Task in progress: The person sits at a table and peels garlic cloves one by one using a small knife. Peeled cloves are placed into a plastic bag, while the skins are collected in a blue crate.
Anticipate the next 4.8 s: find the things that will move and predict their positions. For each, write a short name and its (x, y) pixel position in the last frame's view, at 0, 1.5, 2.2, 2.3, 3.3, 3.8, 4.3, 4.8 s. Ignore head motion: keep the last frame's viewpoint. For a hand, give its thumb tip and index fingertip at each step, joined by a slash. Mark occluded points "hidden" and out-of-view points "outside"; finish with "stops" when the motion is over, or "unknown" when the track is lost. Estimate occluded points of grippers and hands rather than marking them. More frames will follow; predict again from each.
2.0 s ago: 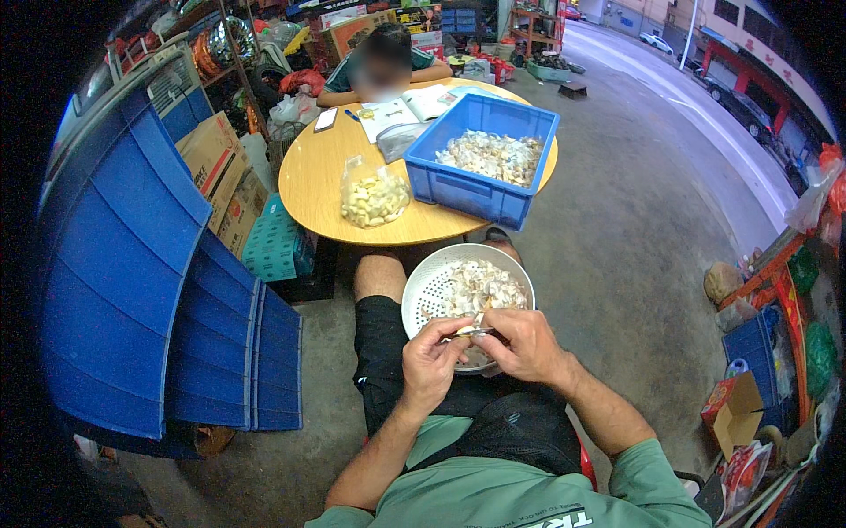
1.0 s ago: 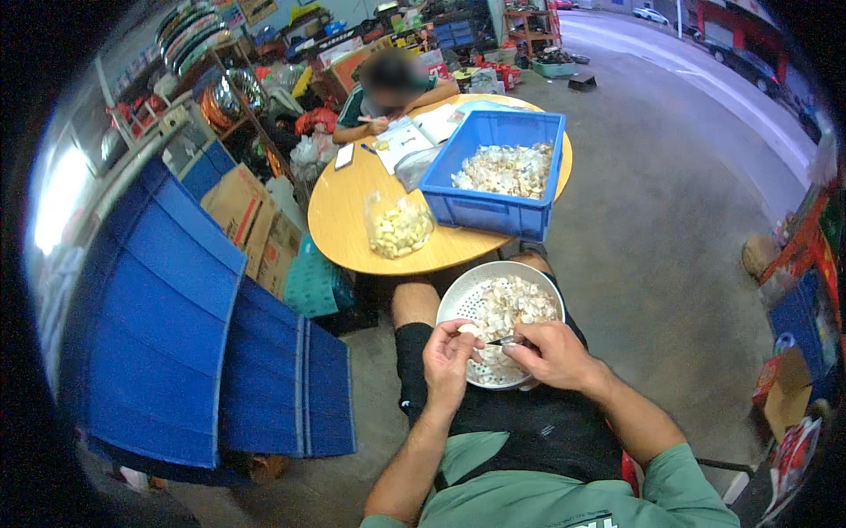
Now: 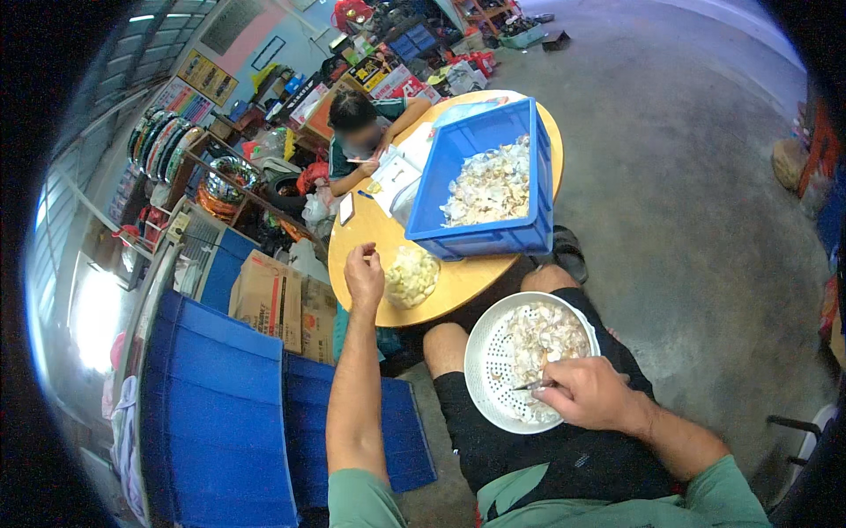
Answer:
small knife: (533, 385) (527, 380) (526, 378) (526, 377) (528, 378) (527, 380) (528, 377) (536, 352)
garlic clove: hidden hidden hidden hidden hidden hidden (491, 190) (453, 248)
left hand: (374, 255)/(371, 246) (505, 208)/(503, 205) (507, 205)/(509, 191) (511, 213)/(513, 199) (508, 208)/(514, 208) (496, 205)/(512, 200) (492, 192)/(497, 178) (450, 246)/(453, 233)
right hand: (538, 397)/(552, 389) (536, 391)/(543, 386) (535, 389)/(541, 386) (535, 390)/(542, 386) (536, 391)/(543, 387) (537, 392)/(543, 389) (537, 391)/(540, 382) (546, 365)/(550, 362)

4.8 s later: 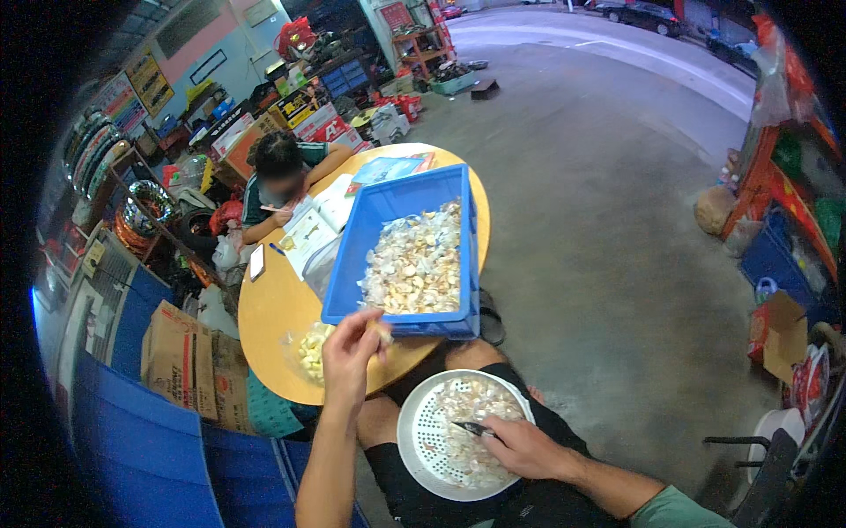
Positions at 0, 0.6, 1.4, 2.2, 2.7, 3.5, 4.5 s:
small knife: (473, 428) (451, 449) (459, 462) (465, 461) (467, 458) (453, 462) (457, 444)
garlic clove: (382, 331) (452, 450) (459, 455) (462, 465) (463, 462) (451, 462) (451, 457)
left hand: (379, 330)/(381, 315) (446, 453)/(445, 442) (461, 462)/(460, 443) (465, 471)/(467, 462) (467, 471)/(466, 449) (452, 466)/(446, 447) (434, 450)/(431, 435)
right hand: (485, 440)/(487, 435) (464, 457)/(469, 447) (461, 464)/(471, 458) (466, 469)/(478, 463) (470, 465)/(482, 458) (461, 475)/(476, 462) (460, 462)/(476, 445)

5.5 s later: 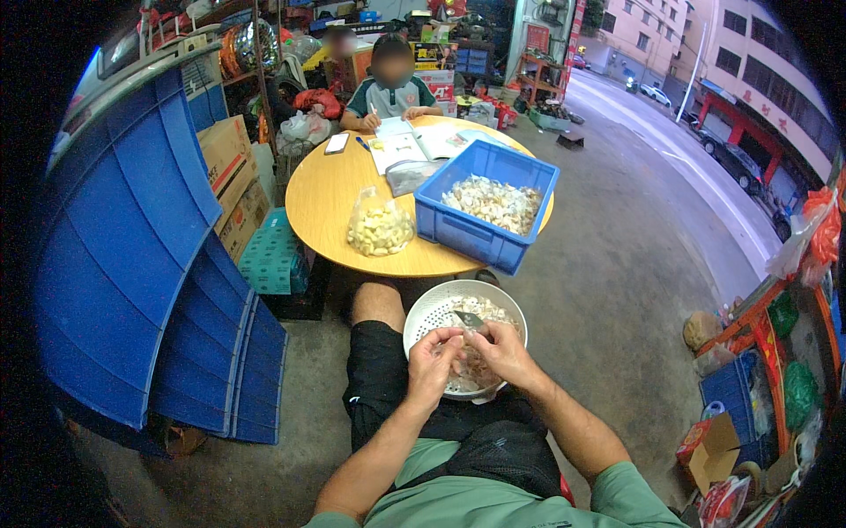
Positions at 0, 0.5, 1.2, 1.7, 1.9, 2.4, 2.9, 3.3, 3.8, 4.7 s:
small knife: (472, 322) (470, 332) (472, 345) (471, 331) (466, 335) (468, 339) (473, 340) (472, 339) (471, 337) (474, 328)
left hand: (458, 337)/(462, 335) (454, 337)/(464, 339) (450, 332)/(460, 336) (447, 334)/(455, 337) (452, 337)/(462, 344) (453, 338)/(464, 351) (453, 337)/(466, 352) (454, 337)/(466, 348) (453, 337)/(465, 344) (435, 331)/(447, 339)
right hand: (466, 334)/(472, 340) (477, 344)/(490, 338) (474, 355)/(487, 347) (473, 344)/(488, 336) (469, 346)/(485, 337) (467, 348)/(483, 337) (471, 347)/(486, 340) stops

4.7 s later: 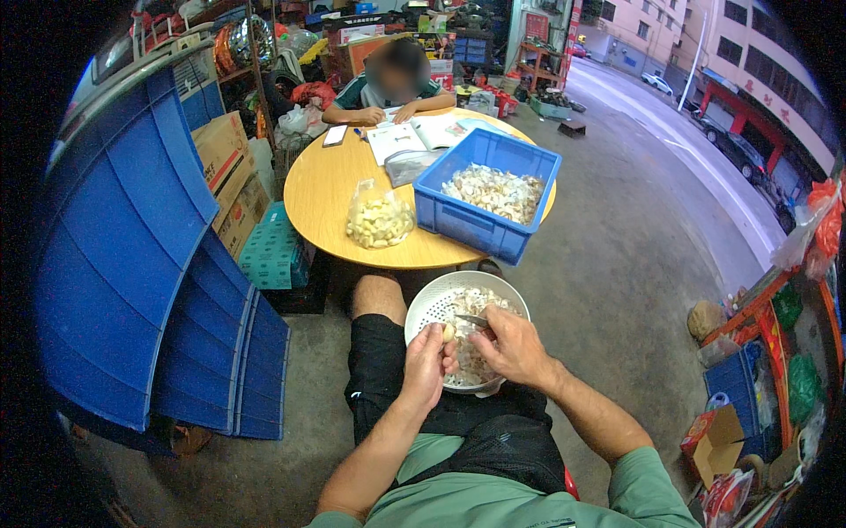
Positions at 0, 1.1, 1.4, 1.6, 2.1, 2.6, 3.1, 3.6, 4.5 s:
small knife: (476, 321) (475, 324) (471, 332) (473, 326) (467, 350) (473, 324) (470, 330) stops
left hand: (436, 324)/(448, 332) (450, 332)/(461, 334) (452, 333)/(461, 335) (453, 334)/(461, 335) (446, 328)/(458, 324) (456, 333)/(460, 324) stops
right hand: (474, 337)/(491, 329) (467, 340)/(485, 332) (469, 342)/(486, 332) (469, 340)/(488, 331) (469, 352)/(484, 345) (470, 336)/(486, 329) (469, 343)/(487, 332) (469, 345)/(487, 334) (470, 347)/(486, 339)

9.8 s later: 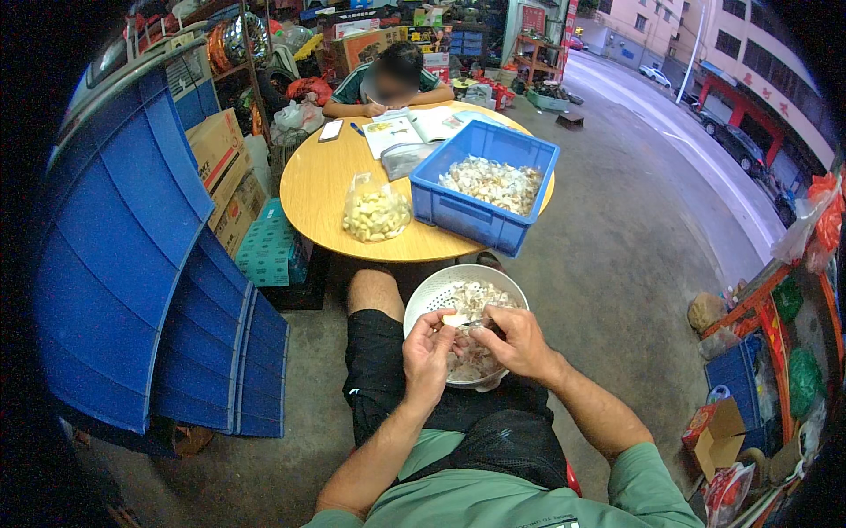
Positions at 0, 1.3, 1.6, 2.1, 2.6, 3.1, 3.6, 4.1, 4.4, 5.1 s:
small knife: (476, 322) (476, 328) (469, 343) (475, 326) (476, 323) (478, 330) (479, 336) (479, 327) (480, 323) (483, 311)
right hand: (476, 332)/(488, 329) (472, 337)/(493, 331) (471, 349)/(488, 341) (473, 337)/(490, 328) (475, 337)/(490, 327) (476, 339)/(492, 328) (474, 342)/(489, 331) (474, 338)/(491, 332) (477, 332)/(495, 331) (489, 327)/(496, 315)

